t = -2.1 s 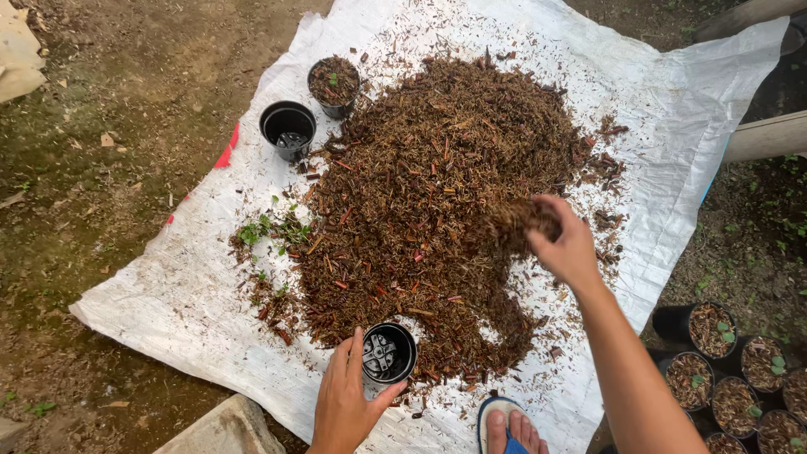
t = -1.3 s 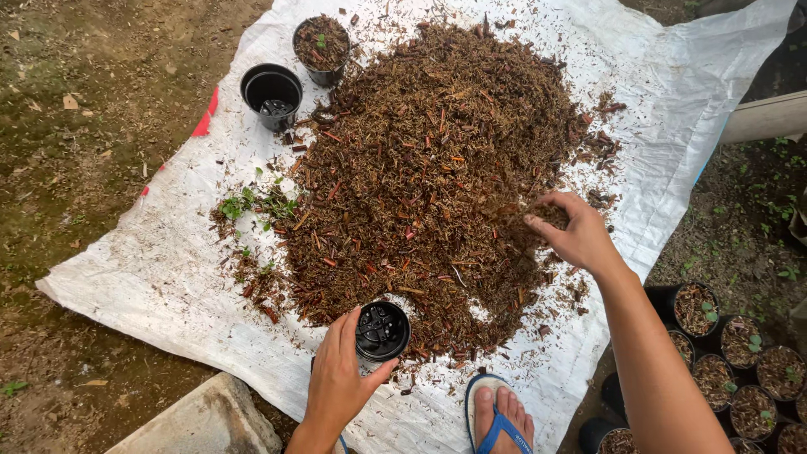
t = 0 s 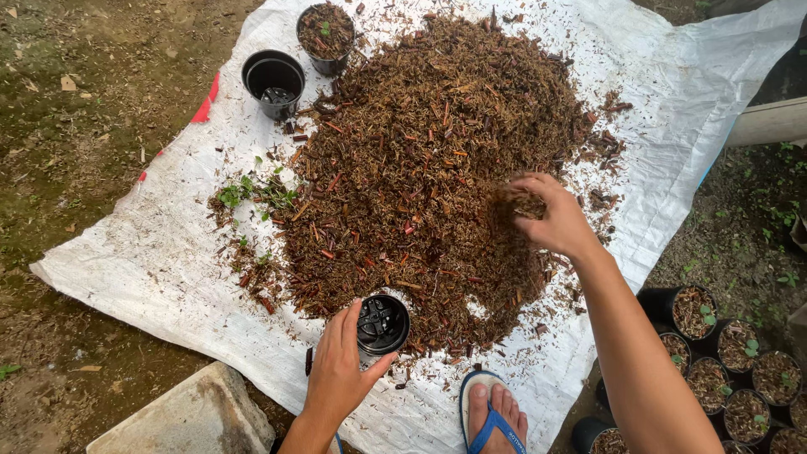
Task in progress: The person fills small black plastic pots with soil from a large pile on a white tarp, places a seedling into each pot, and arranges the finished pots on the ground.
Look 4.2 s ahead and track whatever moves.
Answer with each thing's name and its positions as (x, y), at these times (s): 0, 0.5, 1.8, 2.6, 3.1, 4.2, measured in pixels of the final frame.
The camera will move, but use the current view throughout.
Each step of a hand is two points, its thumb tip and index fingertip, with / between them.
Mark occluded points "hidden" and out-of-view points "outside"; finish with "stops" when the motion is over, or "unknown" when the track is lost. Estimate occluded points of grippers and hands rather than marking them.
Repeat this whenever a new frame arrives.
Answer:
small black plastic pot: (381, 324) (384, 324) (388, 322) (393, 319) (400, 317) (405, 314)
left hand: (395, 354)/(354, 301) (396, 355)/(356, 301) (398, 354)/(360, 300) (405, 350)/(366, 297) (413, 347)/(367, 292) (415, 354)/(368, 294)
right hand: (515, 222)/(505, 185) (473, 253)/(458, 219) (496, 218)/(496, 184) (505, 220)/(507, 189) (389, 333)/(385, 293) (427, 317)/(418, 294)

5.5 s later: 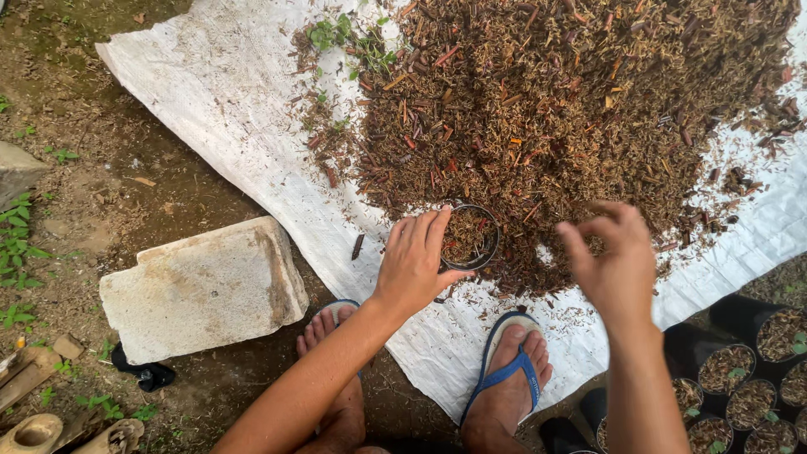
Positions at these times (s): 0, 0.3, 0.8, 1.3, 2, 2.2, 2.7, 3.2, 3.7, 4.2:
left hand: (469, 277)/(445, 206) (470, 279)/(451, 208) (470, 283)/(441, 208) (522, 263)/(511, 210) (241, 194)/(221, 167) (21, 234)/outside (137, 205)/(105, 157) (390, 138)/(386, 135) (376, 77)/(368, 67) (369, 72)/(365, 65)
right hand: (559, 225)/(577, 227) (484, 253)/(496, 238) (580, 222)/(582, 213) (553, 250)/(554, 237) (601, 234)/(599, 235) (587, 275)/(587, 277) (549, 274)/(551, 251) (583, 242)/(592, 226) (579, 252)/(583, 232) (579, 252)/(584, 237)

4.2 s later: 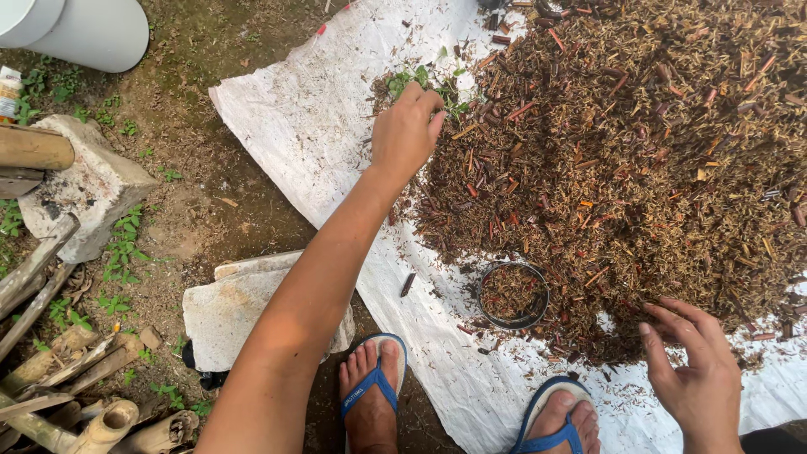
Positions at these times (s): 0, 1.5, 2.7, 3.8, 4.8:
small green seedling: hidden (476, 209) hidden (491, 290) (504, 292)
left hand: (440, 116)/(436, 109) (463, 209)/(470, 199) (458, 230)/(461, 224) (487, 285)/(489, 272) (502, 283)/(500, 276)
right hand: (646, 327)/(654, 312) (627, 334)/(636, 312) (626, 326)/(633, 305) (524, 329)/(511, 291) (616, 306)/(675, 275)

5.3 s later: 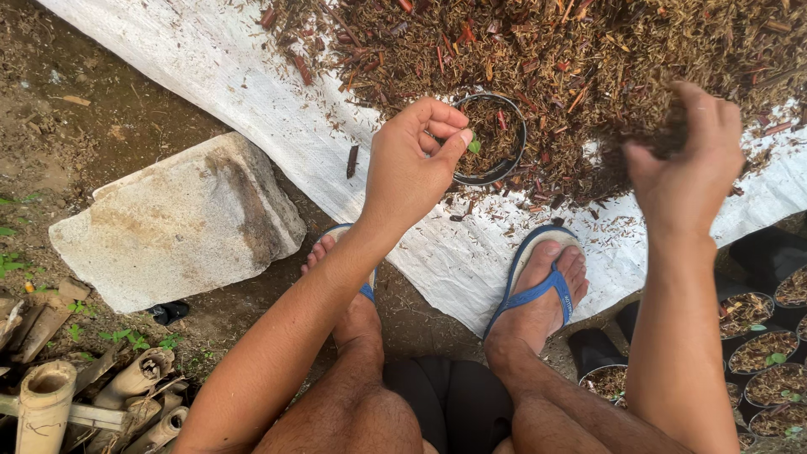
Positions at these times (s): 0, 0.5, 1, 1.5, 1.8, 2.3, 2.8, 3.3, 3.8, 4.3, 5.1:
small green seedling: (474, 146) (475, 145) (471, 140) (458, 146) (454, 145) (452, 146) (455, 146) (457, 147) (468, 144) (476, 141) (477, 143)
left hand: (469, 136)/(464, 126) (469, 132)/(465, 124) (462, 130)/(459, 119) (450, 137)/(446, 126) (446, 137)/(442, 126) (445, 139)/(441, 127) (449, 138)/(443, 128) (450, 137)/(448, 128) (460, 133)/(456, 125) (467, 131)/(461, 121) (469, 133)/(466, 123)
right hand: (630, 145)/(676, 97) (644, 157)/(681, 121) (618, 146)/(651, 105) (788, 110)/(799, 91) (695, 93)/(769, 38) (796, 31)/outside (718, 83)/(750, 24) (719, 84)/(752, 47) (576, 176)/(593, 129) (503, 187)/(523, 140) (493, 190)/(495, 161)

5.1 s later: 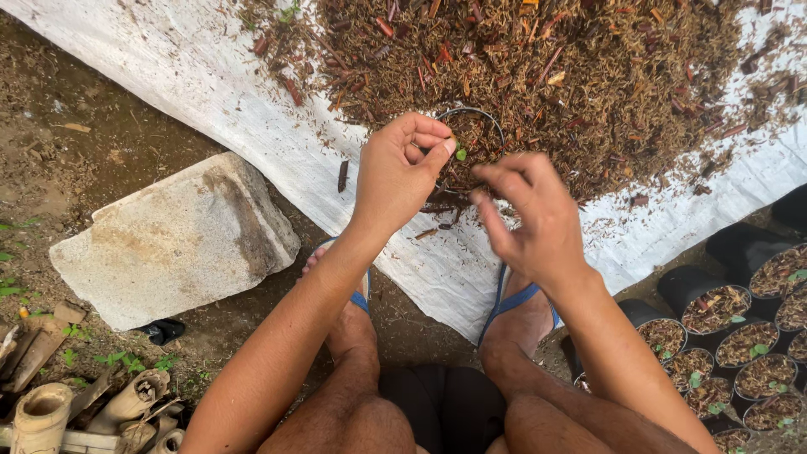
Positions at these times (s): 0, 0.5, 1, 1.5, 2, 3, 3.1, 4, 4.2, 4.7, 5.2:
left hand: (452, 145)/(449, 136) (447, 147)/(439, 130) (449, 148)/(439, 129) (451, 152)/(442, 133) (448, 151)/(440, 134) (456, 157)/(447, 139) (457, 158)/(446, 142) (461, 161)/(446, 150) (460, 157)/(443, 145) stops
right hand: (477, 196)/(478, 169) (487, 147)/(453, 130) (485, 151)/(459, 144) (503, 156)/(481, 135) (641, 53)/(669, 11) (565, 103)/(569, 68) (522, 130)/(515, 91) (477, 147)/(457, 132) (486, 138)/(469, 119) (479, 153)/(479, 139) (570, 134)/(576, 127)

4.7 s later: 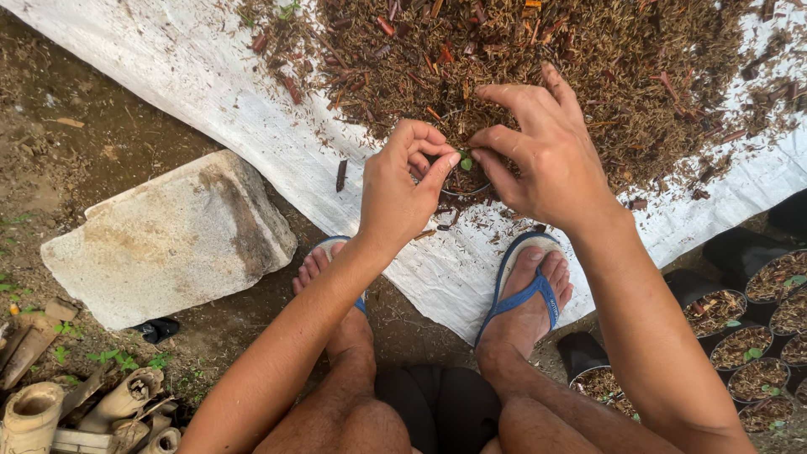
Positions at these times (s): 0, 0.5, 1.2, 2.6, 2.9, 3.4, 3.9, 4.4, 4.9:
left hand: (456, 155)/(440, 141) (457, 154)/(441, 141) (457, 155)/(441, 140) (456, 154)/(440, 139) (457, 155)/(441, 140) (456, 154)/(439, 138) (455, 151)/(438, 135) (453, 151)/(438, 135) (424, 139)/(418, 111)
right hand: (479, 154)/(480, 140) (570, 136)/(576, 129) (604, 142)/(608, 141) (577, 196)/(584, 198) (442, 317)/(430, 311) (512, 191)/(518, 165) (490, 157)/(480, 128) (490, 185)/(492, 156) (494, 163)/(503, 129)

